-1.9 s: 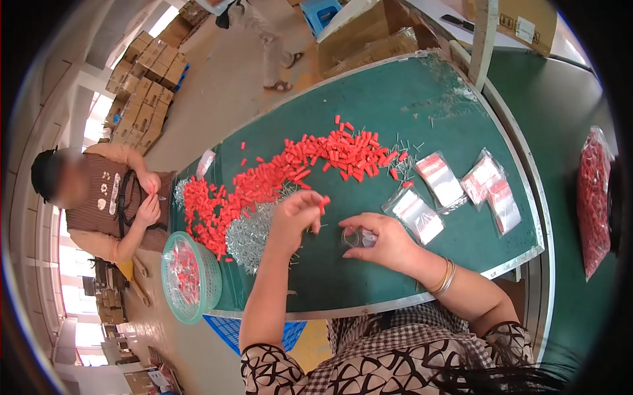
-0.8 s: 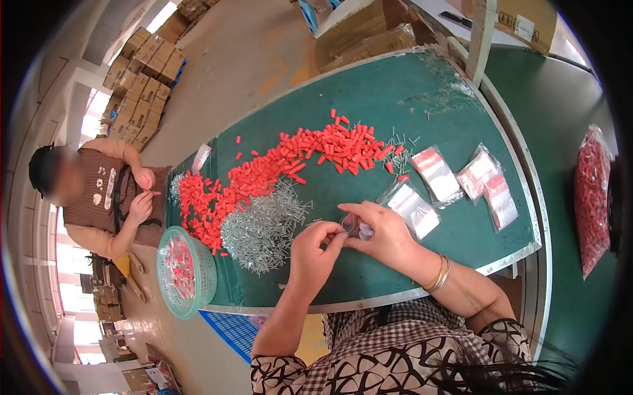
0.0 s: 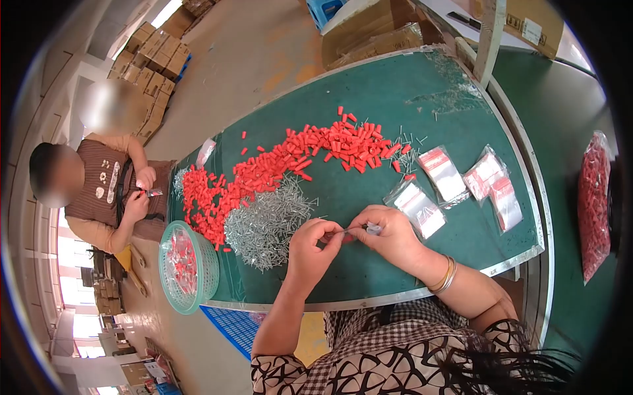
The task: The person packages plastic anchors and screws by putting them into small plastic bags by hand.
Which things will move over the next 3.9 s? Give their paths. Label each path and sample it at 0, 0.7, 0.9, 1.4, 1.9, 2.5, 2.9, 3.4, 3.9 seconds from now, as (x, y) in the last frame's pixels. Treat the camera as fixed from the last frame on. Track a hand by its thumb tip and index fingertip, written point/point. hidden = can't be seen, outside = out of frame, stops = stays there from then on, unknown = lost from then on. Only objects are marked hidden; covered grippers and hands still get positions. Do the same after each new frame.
small clear zip bag: (348, 235) (295, 247) hidden hidden hidden hidden hidden hidden hidden
small bunch of empty zip bags: (374, 228) (374, 226) (369, 227) (364, 231) (365, 227) (371, 215) (362, 216) (364, 231) (382, 219)
few red plastic anchors: (336, 244) (300, 249) hidden hidden hidden hidden hidden hidden hidden
left hand: (337, 236)/(338, 231) (273, 252)/(273, 251) (197, 274)/(197, 272) (359, 238)/(359, 230) (343, 232)/(343, 231) (330, 232)/(324, 223) (339, 228)/(333, 219) (339, 236)/(348, 221) (327, 252)/(325, 239)
right hand: (356, 232)/(355, 228) (351, 232)/(349, 233) (351, 234)/(340, 230) (348, 233)/(334, 224) (356, 219)/(343, 222) (350, 230)/(352, 210) (355, 222)/(343, 217) (354, 240)/(345, 232) (359, 227)/(365, 233)

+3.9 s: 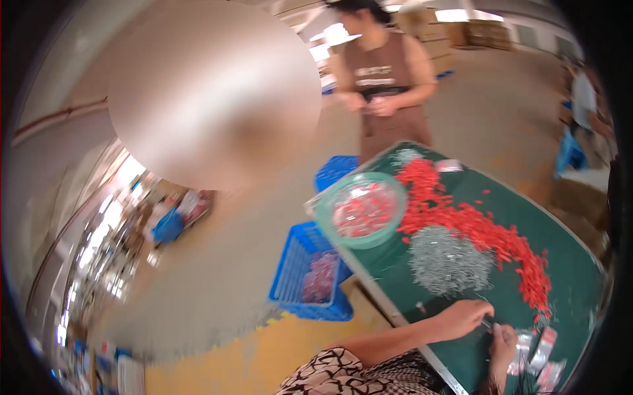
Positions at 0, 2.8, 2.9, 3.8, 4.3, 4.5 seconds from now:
small clear zip bag: (488, 324) hidden hidden (392, 279) (389, 276) (391, 283)

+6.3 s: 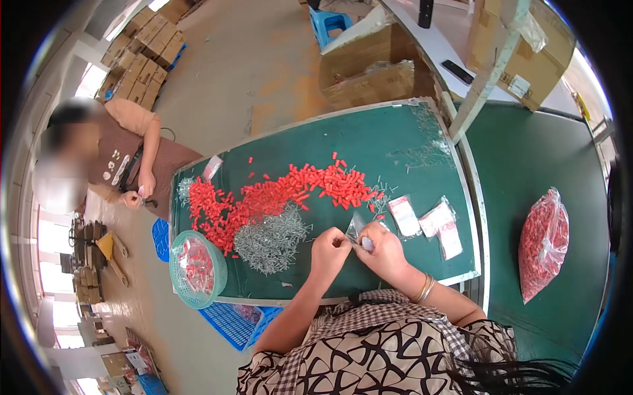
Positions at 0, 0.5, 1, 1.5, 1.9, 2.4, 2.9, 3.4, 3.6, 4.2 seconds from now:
small clear zip bag: (354, 230) (351, 253) (354, 251) (347, 250) (339, 250) (339, 250) (338, 249) (366, 242) (367, 235) (365, 230)
small bunch of empty zip bags: (367, 243) (361, 256) (366, 250) (359, 248) (351, 248) (351, 248) (351, 248) (378, 242) (377, 235) (376, 230)
few silver screws: hidden hidden hidden (278, 231) (309, 234) (331, 245) hidden hidden hidden hidden
left hand: (346, 242)/(344, 243) (344, 253)/(345, 254) (283, 238)/(279, 228) (277, 229)/(280, 226) (306, 234)/(311, 231) (323, 250)/(330, 242) (305, 225)/(312, 217) (343, 194)/(342, 182) (339, 193)/(339, 188) (344, 196)/(342, 187)
right hand: (357, 248)/(359, 234) (351, 271)/(347, 243) (350, 267)/(349, 240) (346, 267)/(342, 242) (337, 266)/(335, 242) (335, 266)/(335, 242) (336, 266)/(334, 240) (362, 258)/(362, 234) (362, 249)/(363, 227) (361, 244)/(362, 223)

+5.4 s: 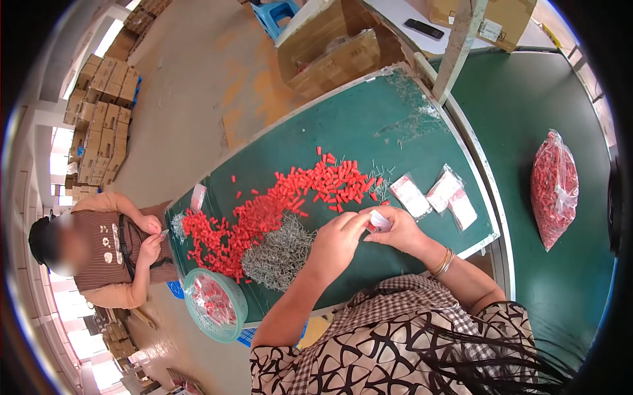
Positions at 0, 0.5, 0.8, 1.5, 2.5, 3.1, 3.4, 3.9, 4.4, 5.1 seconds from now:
small clear zip bag: (370, 225) (362, 224) (353, 227) (353, 239) (355, 241) (344, 250) stops
small bunch of empty zip bags: (380, 221) (374, 220) (369, 220) (366, 231) (395, 220) (390, 284) (388, 238) (369, 244) (367, 243) (368, 238)
few red plastic anchors: (367, 223) (358, 226) (353, 228) hidden (355, 241) (344, 252) stops
left hand: (363, 229)/(367, 215) (361, 231)/(358, 220) (345, 234)/(344, 230) (348, 237)/(347, 231) (346, 240)/(345, 239) (334, 248)/(336, 249) stops
right hand: (368, 239)/(364, 218) (363, 239)/(357, 210) (363, 233)/(357, 216) (367, 238)/(360, 230) (393, 219)/(382, 220) (376, 288)/(368, 289) (372, 240)/(368, 241) (354, 248)/(352, 249) (348, 249)/(346, 248) (350, 244)/(347, 243)

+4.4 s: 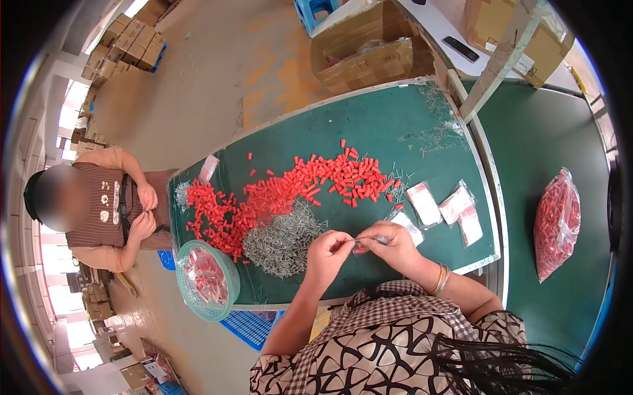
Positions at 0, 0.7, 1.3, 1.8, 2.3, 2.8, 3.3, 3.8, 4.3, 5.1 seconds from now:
small clear zip bag: hidden hidden hidden (369, 240) (353, 229) (355, 235) (357, 240) stops
small bunch of empty zip bags: (382, 240) (384, 234) (389, 221) (379, 228) (397, 211) (382, 231) (380, 236) (376, 238) (380, 239) (382, 236)
left hand: (350, 242)/(350, 242) (351, 241)/(349, 240) (228, 280)/(229, 278) (368, 250)/(366, 244) (338, 240)/(340, 237) (341, 238)/(343, 233) (350, 242)/(352, 236) (349, 240)/(352, 234) (353, 242)/(356, 237) (350, 238)/(353, 232)
right hand: (363, 242)/(361, 241) (365, 237)/(362, 237) (375, 214)/(368, 214) (370, 218)/(362, 209) (382, 210)/(376, 206) (361, 236)/(360, 232) (359, 242)/(365, 245) (355, 237)/(363, 246) (360, 240)/(363, 245) (366, 240)/(365, 247)

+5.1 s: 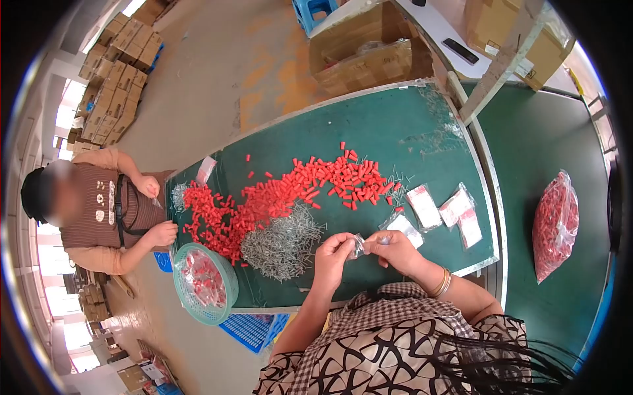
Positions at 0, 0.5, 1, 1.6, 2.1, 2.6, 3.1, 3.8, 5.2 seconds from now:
small clear zip bag: (358, 246) (356, 234) (358, 230) (362, 247) (367, 248) (366, 250) (362, 248) (357, 248) (374, 232)
small bunch of empty zip bags: (384, 240) (379, 245) (375, 241) (375, 251) (380, 247) (379, 249) (376, 247) (370, 246) (389, 234)
few silver screws: hidden hidden hidden hidden hidden (287, 241) (298, 245) (344, 251) hidden
left hand: (350, 242)/(354, 236) (356, 243)/(352, 242) (352, 242)/(349, 243) (358, 249)/(347, 221) (343, 247)/(337, 229) (293, 244)/(290, 240) (294, 243)/(295, 240) (337, 254)/(337, 249) (354, 232)/(356, 224)
right hand: (367, 244)/(366, 251) (364, 247)/(368, 246) (365, 240)/(370, 240) (368, 264)/(357, 235) (365, 264)/(363, 240) (366, 264)/(363, 241) (363, 262)/(359, 240) (359, 264)/(355, 240) (371, 248)/(370, 224)

